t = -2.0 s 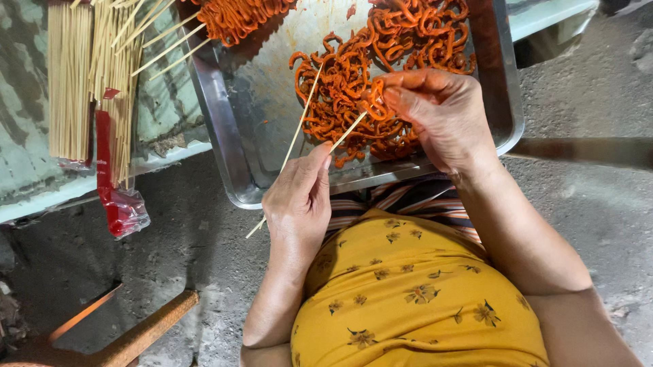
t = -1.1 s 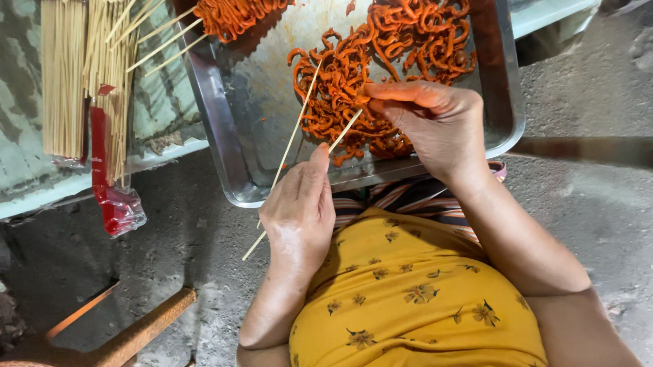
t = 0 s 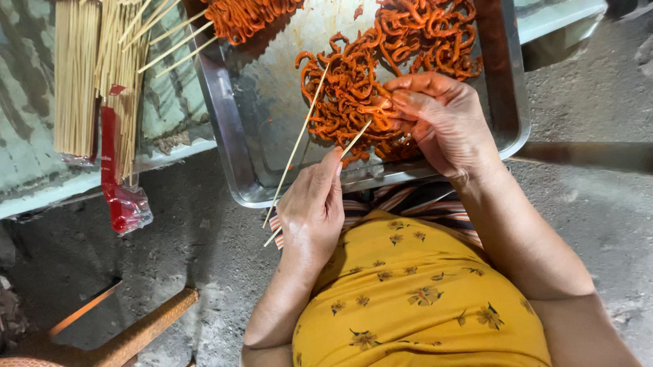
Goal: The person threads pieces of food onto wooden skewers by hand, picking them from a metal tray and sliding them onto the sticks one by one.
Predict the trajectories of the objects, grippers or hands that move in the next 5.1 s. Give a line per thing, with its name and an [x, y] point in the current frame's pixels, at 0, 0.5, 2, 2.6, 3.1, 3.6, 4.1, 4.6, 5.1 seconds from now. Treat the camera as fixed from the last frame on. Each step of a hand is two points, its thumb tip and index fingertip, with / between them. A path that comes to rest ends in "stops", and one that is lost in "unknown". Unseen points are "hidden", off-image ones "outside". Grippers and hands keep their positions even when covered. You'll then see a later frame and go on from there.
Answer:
wooden skewer: [344, 152] [343, 153] [339, 152] [343, 152] [343, 150] [364, 105] [334, 88] [339, 92] [339, 95]
short orange marinated intestine strip: [379, 110] [376, 113] [371, 112] [373, 115] [370, 102] [343, 125] [321, 134] stops
left hand: [340, 168]/[337, 149] [339, 168]/[334, 149] [330, 173]/[331, 148] [338, 170]/[335, 148] [340, 167]/[335, 149] [335, 162]/[332, 148] [315, 155]/[313, 144] stops
right hand: [406, 95]/[399, 83] [409, 95]/[400, 84] [398, 105]/[390, 88] [393, 102]/[386, 92] [389, 91]/[377, 75] [362, 116]/[346, 109] [477, 67]/[484, 42] [366, 109]/[371, 93] [403, 124]/[407, 113]

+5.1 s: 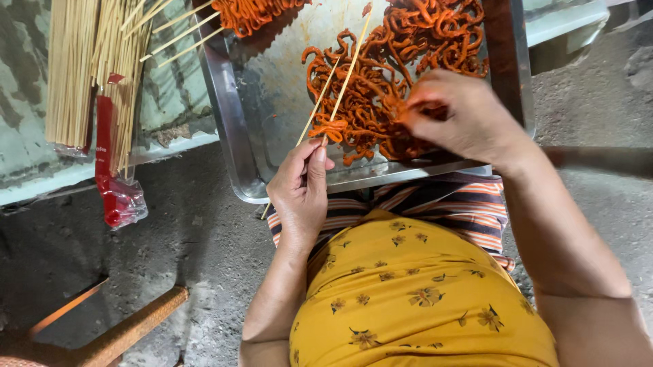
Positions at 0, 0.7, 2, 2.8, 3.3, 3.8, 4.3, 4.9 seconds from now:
wooden skewer: [344, 88] [341, 93] [355, 98] [386, 119] [382, 121] [375, 122] [375, 124] [368, 127]
short orange marinated intestine strip: [329, 128] [328, 132] [334, 137] [351, 161] [347, 160] [342, 163] [341, 165] [345, 159]
long orange marinated intestine strip: [406, 114] [390, 112] hidden [433, 79] [433, 70] [426, 70] [426, 77] [406, 85]
left hand: [322, 150]/[320, 139] [321, 152]/[318, 141] [328, 156]/[326, 145] [339, 176]/[335, 164] [336, 174]/[333, 164] [329, 179]/[326, 169] [328, 180]/[325, 170] [333, 177]/[331, 165]
right hand: [407, 120]/[411, 108] [417, 131]/[402, 112] [392, 103]/[389, 87] [452, 59]/[445, 44] [450, 55]/[442, 39] [445, 72]/[436, 47] [443, 73]/[442, 58] [416, 88]/[413, 60]

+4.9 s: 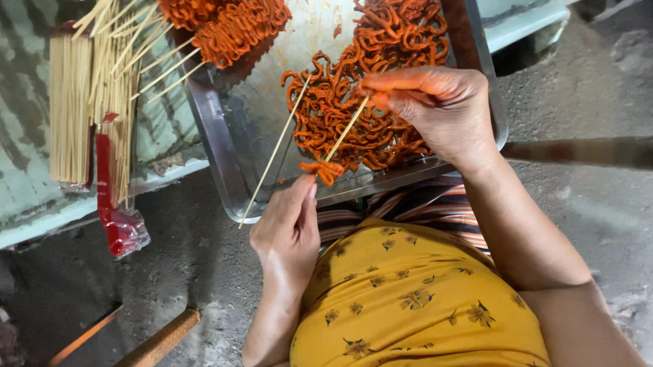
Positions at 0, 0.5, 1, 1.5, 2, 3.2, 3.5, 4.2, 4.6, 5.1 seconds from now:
wooden skewer: [342, 138] [328, 121] [350, 127] [351, 131] [346, 134] [345, 138] [345, 136] [340, 123] [352, 128] [353, 129]
short orange marinated intestine strip: [323, 169] [307, 164] [325, 165] [325, 167] [319, 167] [315, 167] [315, 166] [316, 157] [324, 162] [326, 164]
long orange marinated intestine strip: [373, 96] [366, 86] [386, 85] [389, 87] [386, 94] [383, 105] [379, 101] [367, 97] [376, 101] [382, 100]
left hand: [314, 187]/[310, 176] [299, 180]/[293, 172] [314, 179]/[309, 170] [315, 181]/[311, 173] [307, 181]/[305, 171] [302, 180]/[299, 170] [305, 180]/[301, 169] [306, 173]/[301, 162] [313, 175]/[308, 166] [315, 179]/[312, 167]
right hand: [382, 98]/[377, 73] [406, 104]/[410, 90] [425, 60]/[426, 51] [415, 73]/[410, 63] [409, 84]/[404, 68] [408, 80]/[389, 82] [396, 87]/[381, 85] [395, 115]/[393, 95] [432, 71]/[433, 64] [419, 70]/[410, 65]

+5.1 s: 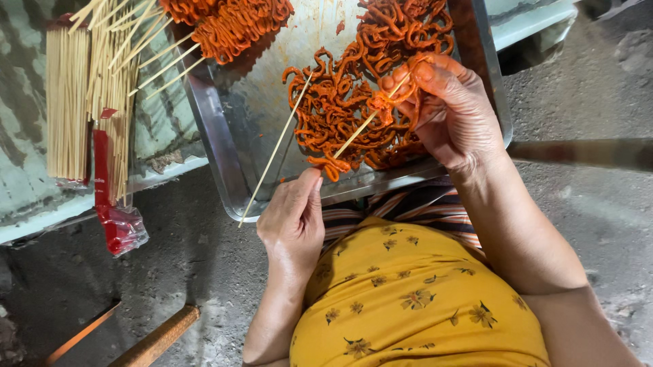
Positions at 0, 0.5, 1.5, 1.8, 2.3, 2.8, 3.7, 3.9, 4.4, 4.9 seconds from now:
left hand: [318, 181]/[316, 169] [311, 184]/[309, 172] [307, 186]/[306, 171] [305, 189]/[304, 175] [314, 181]/[308, 172] [315, 182]/[312, 173] [314, 178]/[310, 168] [319, 180]/[315, 169] [317, 181]/[312, 168] [306, 185]/[305, 172]
right hand: [427, 71]/[417, 65] [415, 87]/[413, 72] [422, 83]/[415, 70] [416, 93]/[409, 84] [405, 118]/[397, 88] [445, 74]/[442, 66] [434, 73]/[425, 66] [426, 73]/[419, 70] [430, 72]/[423, 61] [421, 80]/[408, 63]

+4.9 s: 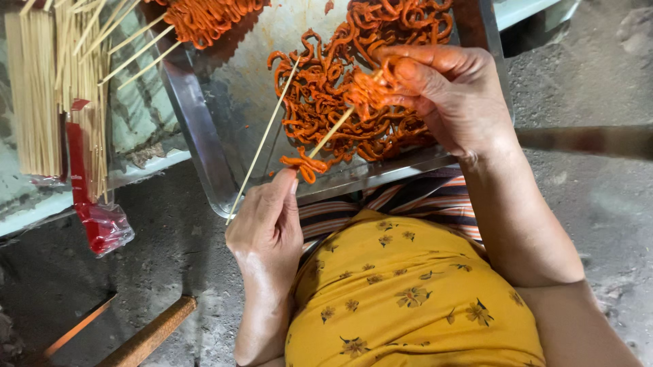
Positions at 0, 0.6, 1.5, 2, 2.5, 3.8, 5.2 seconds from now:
wooden skewer: [336, 126] [338, 127] [343, 121] [342, 113] [338, 92] [341, 93] [332, 94]
short orange marinated intestine strip: [304, 165] [308, 164] [317, 158] [315, 151] [308, 141] [314, 133] [313, 145]
long orange marinated intestine strip: [368, 92] [370, 93] [375, 84] [365, 84] [322, 127] [322, 122] [319, 132]
left hand: [292, 184]/[290, 171] [295, 181]/[292, 169] [305, 172]/[300, 162] [305, 166]/[301, 157] [305, 159]/[295, 150] [297, 163]/[294, 157] [304, 167]/[299, 156]
right hand: [410, 68]/[397, 50] [406, 70]/[406, 56] [412, 69]/[385, 62] [383, 69]/[367, 65] [339, 110]/[329, 106] [321, 126]/[314, 108] [384, 77]/[384, 65]

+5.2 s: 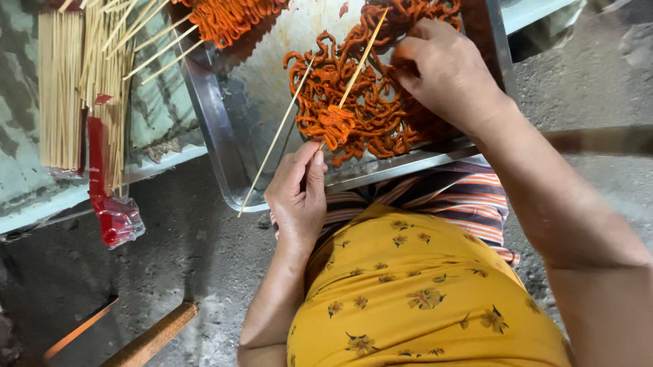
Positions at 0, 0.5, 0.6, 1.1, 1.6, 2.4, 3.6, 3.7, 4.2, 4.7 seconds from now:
wooden skewer: [351, 83] [349, 79] [352, 81] [365, 93] [384, 97] [384, 97] [383, 97] [382, 96] [378, 95] [377, 92]
short orange marinated intestine strip: [331, 134] [326, 132] [329, 135] [337, 143] [346, 145] [346, 145] [345, 144] [345, 143] [341, 141] [348, 135]
long orange marinated intestine strip: [337, 120] [333, 119] [335, 121] [345, 129] [354, 133] [354, 133] [353, 131] [353, 131] [349, 128] [356, 121]
small orange marinated intestine piece: hidden [411, 79] [414, 74] [422, 64] [433, 46] [431, 52] [427, 49] [427, 48] [426, 44] [389, 84]
left hand: [321, 155]/[317, 144] [317, 153]/[313, 142] [319, 152]/[314, 142] [324, 156]/[320, 147] [331, 158]/[327, 149] [332, 157]/[329, 147] [332, 156]/[329, 145] [331, 156]/[328, 144] [327, 153]/[324, 141] [332, 150]/[330, 138]
right hand: [400, 70]/[401, 58] [419, 77]/[406, 65] [422, 69]/[409, 58] [435, 51]/[427, 41] [448, 40]/[438, 26] [440, 50]/[425, 31] [446, 38]/[435, 26] [444, 39]/[434, 26] [439, 37]/[419, 34] [396, 77]/[382, 75]

